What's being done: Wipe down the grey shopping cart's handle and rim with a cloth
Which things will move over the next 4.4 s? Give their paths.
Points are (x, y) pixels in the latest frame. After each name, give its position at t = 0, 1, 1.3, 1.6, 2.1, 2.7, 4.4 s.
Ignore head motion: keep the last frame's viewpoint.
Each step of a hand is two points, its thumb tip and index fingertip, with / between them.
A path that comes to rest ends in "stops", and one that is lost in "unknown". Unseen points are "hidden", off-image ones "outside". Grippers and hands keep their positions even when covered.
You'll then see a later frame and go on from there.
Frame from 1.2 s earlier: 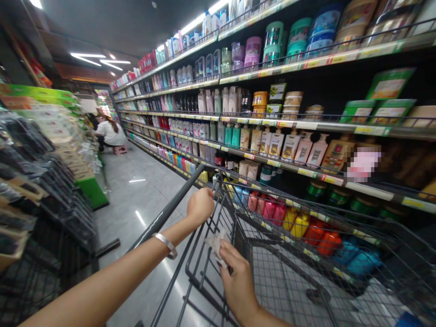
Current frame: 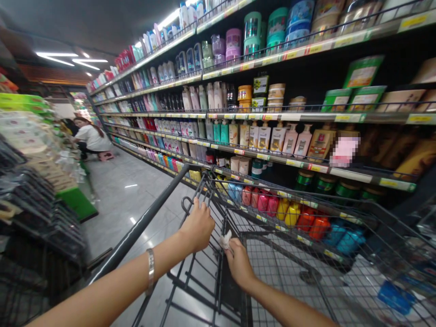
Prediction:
white cloth: (225, 241) (225, 292) (233, 270) (224, 278) (242, 290) (234, 285) (266, 276)
dark grey plastic cart seat flap: (230, 286) (230, 286) (230, 286) (230, 286) (238, 273) (238, 273) (255, 272)
left hand: (210, 232)/(207, 225) (208, 233)/(206, 230) (209, 233)/(206, 231) (209, 234)/(207, 232) (210, 234)/(207, 232) (211, 233)/(208, 234) (230, 240)/(225, 241)
right hand: (228, 249)/(218, 247) (224, 291)/(226, 279) (234, 275)/(234, 268) (228, 291)/(227, 279) (246, 305)/(245, 287) (232, 293)/(235, 281) (266, 275)/(265, 273)

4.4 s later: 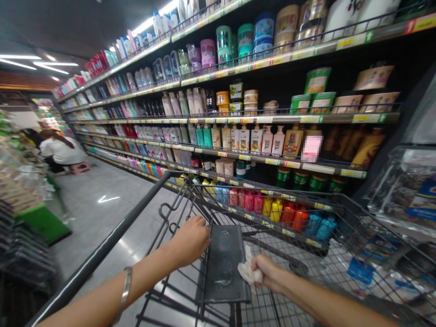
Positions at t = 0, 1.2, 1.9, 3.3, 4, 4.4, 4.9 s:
white cloth: (249, 271) hidden (245, 265) (242, 255) (254, 300) (226, 251) (227, 225)
dark grey plastic cart seat flap: (225, 263) (227, 253) (225, 256) (226, 255) (225, 260) (224, 261) (220, 259)
left hand: (209, 240)/(206, 242) (236, 282)/(237, 264) (240, 282)/(243, 267) (237, 284)/(240, 269) (237, 288)/(240, 274) (238, 287)/(238, 275) (240, 301)/(242, 281)

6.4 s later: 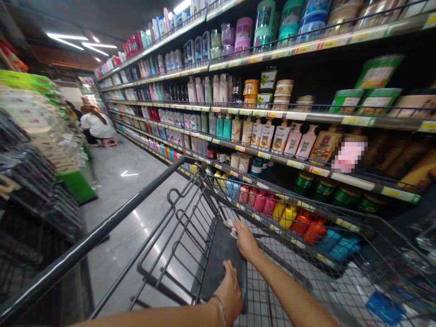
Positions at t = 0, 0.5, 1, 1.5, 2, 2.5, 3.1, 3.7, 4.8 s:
white cloth: (231, 228) (221, 237) (237, 270) (233, 243) (234, 233) (219, 315) (221, 241) (208, 250) (223, 236)
dark grey plastic cart seat flap: (224, 262) (222, 264) (223, 263) (224, 262) (224, 261) (219, 252) (210, 287) stops
right hand: (239, 234)/(229, 223) (230, 248)/(219, 240) (242, 285)/(226, 278) (243, 254)/(229, 246) (241, 240)/(230, 234) (213, 300)/(207, 297) (224, 241)/(219, 231) (211, 260)/(205, 252) (226, 234)/(221, 230)

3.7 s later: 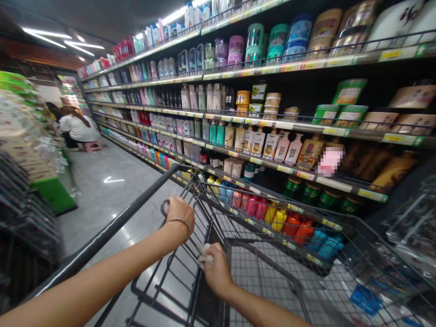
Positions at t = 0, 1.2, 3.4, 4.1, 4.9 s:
white cloth: (205, 255) (219, 240) (217, 258) (205, 194) (235, 201)
left hand: (193, 216)/(184, 213) (194, 219)/(183, 220) (186, 246)/(180, 241) (202, 205)/(200, 192) (205, 201)/(205, 196)
right hand: (209, 265)/(202, 257) (222, 238)/(217, 235) (221, 251)/(217, 251) (206, 202)/(199, 196) (242, 196)/(238, 194)

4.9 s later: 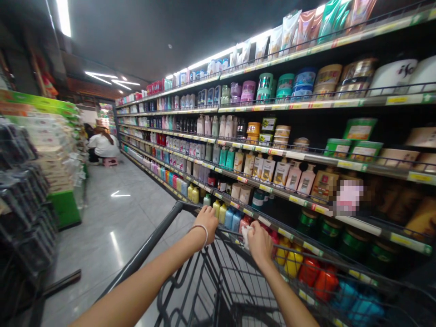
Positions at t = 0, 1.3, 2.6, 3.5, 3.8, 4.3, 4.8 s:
white cloth: (246, 235) (267, 245) (283, 243) (274, 237) (244, 228) (221, 240) (235, 264)
right hand: (253, 231)/(249, 227) (270, 237)/(269, 245) (286, 247)/(283, 248) (278, 238)/(276, 238) (245, 234)/(241, 226) (223, 251)/(217, 244) (236, 270)/(233, 271)

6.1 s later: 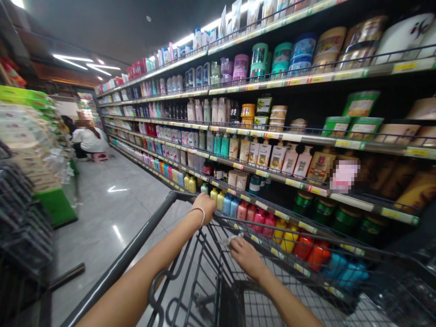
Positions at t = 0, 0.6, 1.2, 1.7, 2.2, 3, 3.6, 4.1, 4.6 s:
white cloth: (233, 242) (231, 238) (238, 234) (237, 229) (249, 257) (244, 230) (253, 257) (261, 265) (252, 225)
left hand: (211, 216)/(213, 215) (212, 216)/(213, 214) (212, 214)/(212, 214) (212, 215)/(212, 214) (211, 215)/(212, 214) (236, 228)/(232, 220) (230, 236)/(233, 219) (230, 238)/(235, 220) (232, 240)/(235, 219)
right hand: (230, 252)/(230, 252) (236, 249)/(231, 248) (238, 245)/(236, 244) (241, 238)/(235, 233) (252, 262)/(247, 258) (248, 230)/(244, 226) (259, 257)/(253, 255) (265, 268)/(269, 267) (255, 222)/(256, 220)

